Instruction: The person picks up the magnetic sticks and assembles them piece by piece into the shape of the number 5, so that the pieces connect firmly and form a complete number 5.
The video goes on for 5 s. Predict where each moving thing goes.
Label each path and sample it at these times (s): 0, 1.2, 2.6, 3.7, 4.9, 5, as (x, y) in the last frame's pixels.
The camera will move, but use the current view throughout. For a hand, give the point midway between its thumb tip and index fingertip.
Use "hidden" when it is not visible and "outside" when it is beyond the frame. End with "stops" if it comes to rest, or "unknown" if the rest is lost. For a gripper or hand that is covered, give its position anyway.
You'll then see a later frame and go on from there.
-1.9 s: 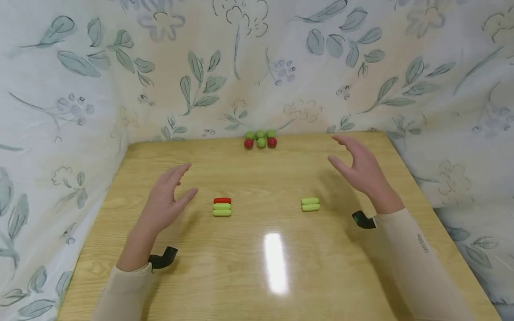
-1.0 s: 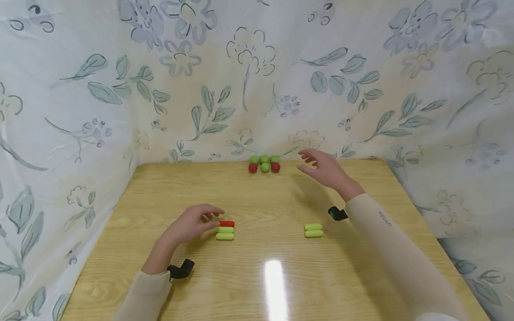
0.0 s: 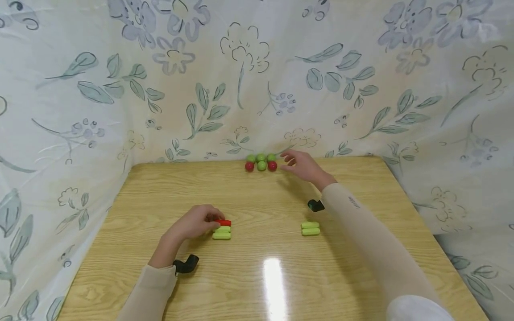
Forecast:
red magnetic stick: (223, 223) (226, 215) (252, 190) (255, 186) (259, 184) (259, 184)
red magnetic ball: (272, 166) (272, 166) (274, 167) (277, 172) (274, 180) (274, 182)
left hand: (223, 223) (224, 216) (252, 191) (256, 185) stops
right hand: (282, 162) (274, 164) (275, 167) (279, 172) (275, 181) (275, 182)

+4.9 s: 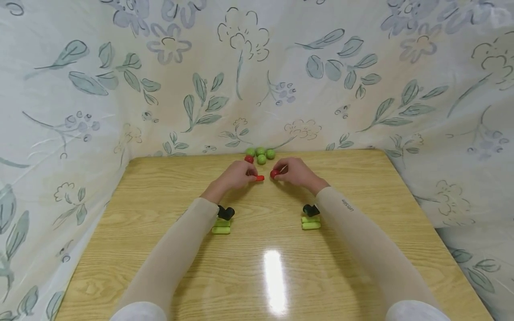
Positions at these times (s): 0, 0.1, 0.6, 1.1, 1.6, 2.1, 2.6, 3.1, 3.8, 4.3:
left hand: (258, 179) (258, 179) (261, 180) (261, 180) (260, 179) (252, 177) (246, 164) (246, 157) (249, 158) (250, 159)

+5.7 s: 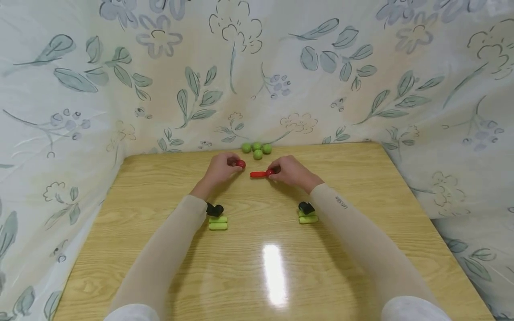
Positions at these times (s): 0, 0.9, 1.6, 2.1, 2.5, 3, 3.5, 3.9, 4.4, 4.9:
light green magnetic stick: (218, 219) (218, 219) (218, 219) (218, 219) (218, 219) (218, 219) (218, 219) (218, 219) (219, 217) (226, 205)
left hand: (242, 164) (248, 171) (249, 172) (249, 173) (243, 169) (231, 182) (221, 209) (220, 218) (221, 217) (228, 204)

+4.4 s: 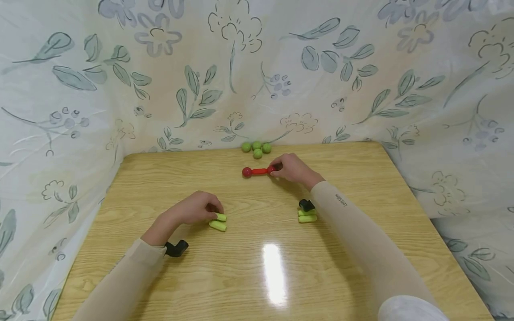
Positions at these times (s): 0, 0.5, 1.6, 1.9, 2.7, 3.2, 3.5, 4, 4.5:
light green magnetic stick: (218, 217) (226, 204) (238, 189) (242, 187) (246, 184) stops
left hand: (221, 217) (227, 204) (240, 189) (243, 187) (247, 184) (248, 183) (248, 182) (245, 181) (250, 170)

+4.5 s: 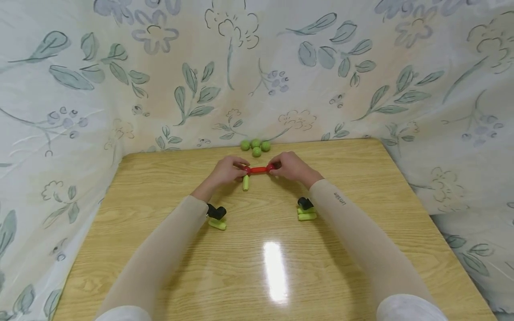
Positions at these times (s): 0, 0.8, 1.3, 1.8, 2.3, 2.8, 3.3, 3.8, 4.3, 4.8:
right hand: (271, 170) (271, 169) (271, 168) (270, 164) (271, 150) (271, 144) (268, 142) (267, 143) (265, 145) (270, 146)

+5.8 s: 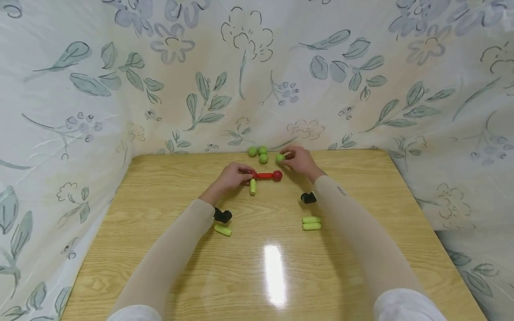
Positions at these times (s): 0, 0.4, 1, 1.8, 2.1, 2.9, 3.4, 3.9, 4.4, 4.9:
green magnetic ball: (280, 160) (282, 160) (285, 162) (280, 172) (274, 180) (264, 196) (260, 200) (256, 200) stops
right hand: (282, 158) (284, 159) (288, 162) (282, 173) (276, 180) (267, 198) (263, 201) (260, 201) stops

